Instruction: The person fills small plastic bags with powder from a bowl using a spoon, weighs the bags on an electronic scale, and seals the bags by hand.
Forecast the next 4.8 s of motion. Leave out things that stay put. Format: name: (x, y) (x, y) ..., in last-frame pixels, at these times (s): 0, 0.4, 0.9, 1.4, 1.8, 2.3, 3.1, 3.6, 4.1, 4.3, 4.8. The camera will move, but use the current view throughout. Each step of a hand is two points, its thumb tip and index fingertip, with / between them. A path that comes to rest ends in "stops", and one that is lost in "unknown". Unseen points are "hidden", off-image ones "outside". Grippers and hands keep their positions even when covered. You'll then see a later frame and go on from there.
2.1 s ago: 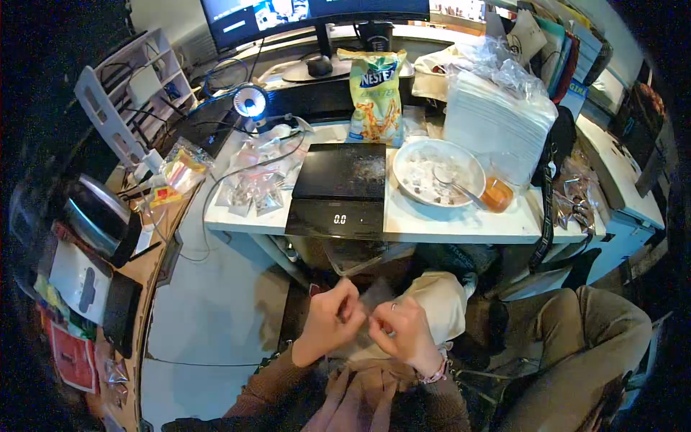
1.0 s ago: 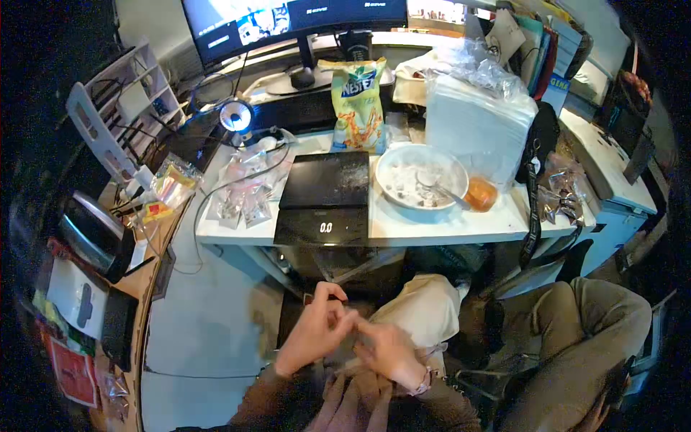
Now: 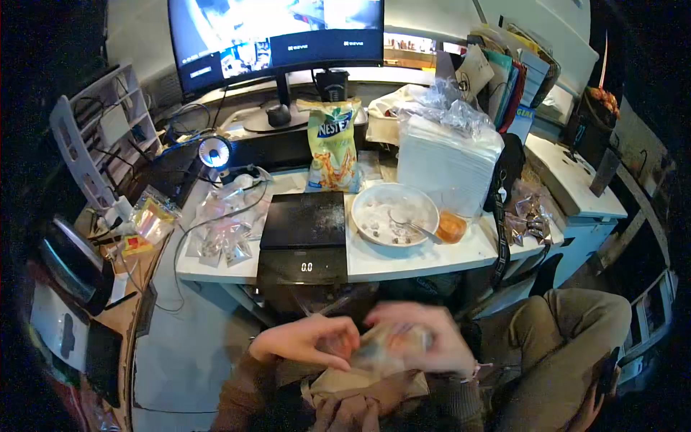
metal spoon: (413, 226) (410, 224) (420, 220) (392, 224) (403, 209) (407, 174) (409, 156) (414, 215) (398, 225) (401, 218) (416, 184)
small clear plastic bag: (354, 346) (368, 335) (399, 283) (395, 279) (375, 300) (361, 189) (367, 182) (351, 199) (335, 208) (336, 202) (371, 192)
left hand: (346, 379)/(357, 356) (383, 345)/(377, 301) (419, 282)/(368, 241) (413, 287)/(366, 242) (396, 317)/(381, 258) (377, 209)/(373, 167) (388, 196)/(379, 165) (370, 204)/(357, 180) (369, 199)/(357, 186) (367, 194)/(357, 181) (380, 211)/(382, 182)
right hand: (388, 346)/(383, 305) (432, 243)/(438, 238) (442, 231)/(441, 232) (416, 231)/(412, 230) (437, 217)/(432, 216) (447, 175)/(438, 177) (440, 178)/(431, 168) (430, 235)/(428, 231) (415, 235)/(409, 235) (427, 230)/(419, 230) (446, 186)/(437, 188)

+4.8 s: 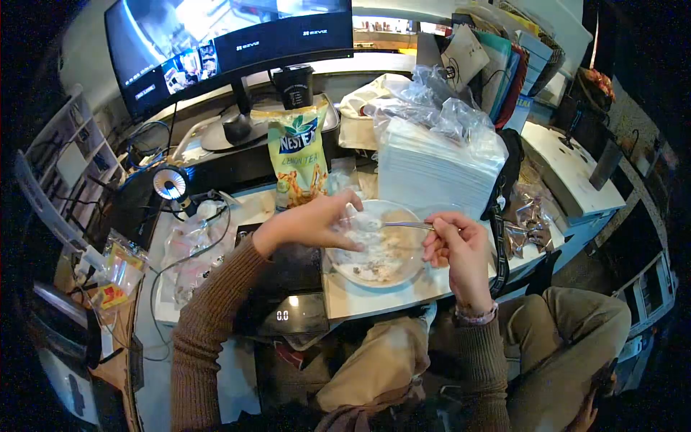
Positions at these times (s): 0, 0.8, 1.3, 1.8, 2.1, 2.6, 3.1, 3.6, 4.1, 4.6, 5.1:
metal spoon: (401, 224) (434, 179) (438, 217) (372, 271) (384, 269) (363, 267) (353, 254) (404, 249) (380, 270) (395, 248) (418, 198)
small clear plastic bag: (345, 225) (359, 194) (360, 194) (285, 237) (213, 314) (194, 361) (189, 363) (189, 362) (190, 364) (185, 306) (351, 209)
left hand: (358, 250)/(359, 209) (383, 213)/(365, 175) (385, 209)/(361, 166) (316, 230)/(292, 189) (235, 315)/(202, 264) (197, 349)/(171, 324) (187, 351)/(166, 329) (188, 350)/(166, 326) (189, 352)/(168, 327) (214, 319)/(188, 264) (370, 232)/(367, 189)
right hand: (439, 216)/(428, 218) (470, 207)/(462, 192) (467, 229)/(461, 218) (400, 286)/(396, 277) (420, 287)/(415, 277) (399, 287)/(393, 278) (389, 266)/(382, 258) (428, 263)/(425, 259) (408, 278)/(402, 277) (433, 251)/(424, 250) (464, 191)/(454, 193)

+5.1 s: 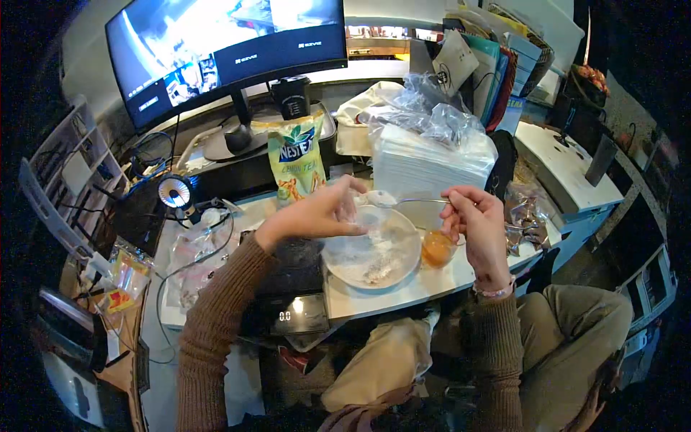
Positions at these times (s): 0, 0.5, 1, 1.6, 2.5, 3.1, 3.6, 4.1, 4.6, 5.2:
metal spoon: (410, 201) (380, 206) (403, 239) (396, 249) (380, 244) (379, 264) (374, 240) (301, 219) (399, 237) (399, 257)
small clear plastic bag: (348, 213) (357, 208) (275, 249) (275, 252) (275, 252) (275, 252) (290, 244) (281, 238) (286, 250) (286, 250)
left hand: (365, 234)/(362, 193) (383, 225)/(377, 181) (289, 266)/(295, 227) (237, 214)/(236, 187) (260, 238)/(250, 203) (271, 254)/(262, 213) (292, 256)/(288, 215) (281, 244)/(276, 205) (286, 233)/(273, 199) (274, 225)/(264, 194)
right hand: (454, 192)/(445, 195) (415, 210)/(397, 199) (433, 248)/(429, 240) (425, 258)/(424, 251) (406, 251)/(404, 243) (405, 259)/(401, 258) (413, 239)/(406, 238) (324, 209)/(319, 209) (426, 246)/(426, 238) (428, 264)/(428, 255)

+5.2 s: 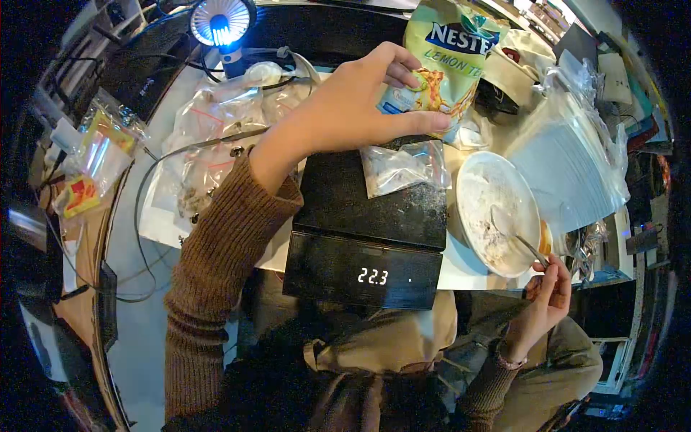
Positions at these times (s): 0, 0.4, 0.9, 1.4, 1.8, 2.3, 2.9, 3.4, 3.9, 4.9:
metal spoon: (521, 240) (527, 199) (476, 168) (472, 166) (549, 212) (531, 239) (486, 179) (472, 172) (492, 175) (505, 230)
small clear plastic bag: (403, 168) (424, 168) (429, 165) (427, 168) (427, 171) (414, 181) (436, 178) (432, 178) (432, 173) (410, 174)
left hand: (444, 134)/(411, 71) (430, 192)/(437, 115) (446, 190)/(459, 116) (444, 187)/(457, 117) (449, 191)/(445, 114) unknown
right hand: (553, 267)/(553, 256) (575, 215)/(569, 206) (533, 174)/(523, 165) (532, 163)/(518, 159) (578, 230)/(573, 221) (560, 267)/(559, 256) (547, 181)/(535, 173) (520, 163)/(505, 162) (548, 177)/(534, 172) (545, 273)/(545, 270)

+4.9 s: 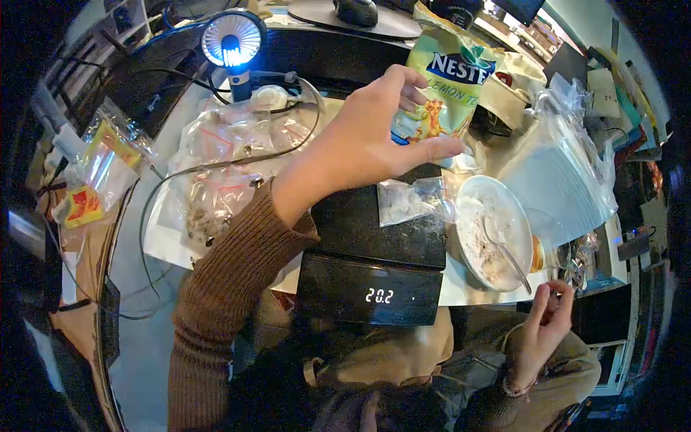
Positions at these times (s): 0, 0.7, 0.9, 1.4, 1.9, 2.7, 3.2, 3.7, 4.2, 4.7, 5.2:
small clear plastic bag: (415, 201) (443, 152) (437, 153) (432, 165) (303, 66) (256, 153) (256, 153) hidden hidden hidden hidden
small clear plastic bag: hidden hidden hidden hidden hidden hidden (361, 67) (358, 398) (330, 394) (378, 401) (392, 402)
left hand: (457, 158)/(417, 87) (453, 151)/(444, 142) (446, 125)/(442, 124) (451, 134)/(448, 134) (289, 30)/(302, 37) (274, 19)/(269, 36) (281, 26)/(278, 50) (343, 408)/(336, 391) (314, 391)/(311, 398) (365, 406)/(368, 408) (392, 405)/(386, 407)
right hand: (538, 285)/(537, 282) (473, 135)/(479, 130) (474, 135)/(476, 131) (457, 139)/(458, 131) (485, 139)/(484, 139) (407, 130)/(415, 132) (369, 70)/(377, 69) outside (332, 421)/(333, 418) (389, 399)/(395, 398) (395, 403)/(397, 403)

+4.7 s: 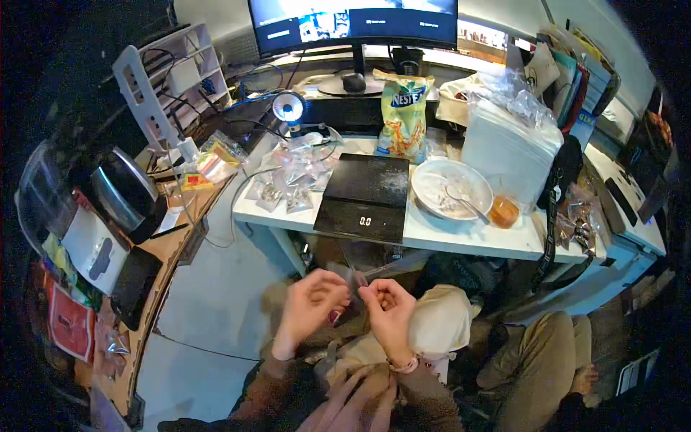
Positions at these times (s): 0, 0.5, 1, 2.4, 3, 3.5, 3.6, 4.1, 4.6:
small clear plastic bag: (352, 284) (369, 302) (363, 296) (369, 287) (339, 302) (349, 303) (351, 308) (373, 333) (322, 289)
left hand: (340, 280)/(344, 289) (366, 299)/(365, 307) (355, 296)/(352, 303) (355, 294)/(344, 300) (334, 292)/(323, 293) (340, 299)/(332, 294) (346, 322)/(346, 301) (366, 345)/(379, 316) (321, 321)/(337, 294)
right hand: (363, 290)/(368, 291) (372, 303)/(375, 309) (371, 302)/(377, 305) (374, 292)/(380, 297) (348, 299)/(353, 293) (347, 324)/(344, 309) (353, 327)/(348, 311) (364, 350)/(357, 322) (483, 223)/(501, 211)

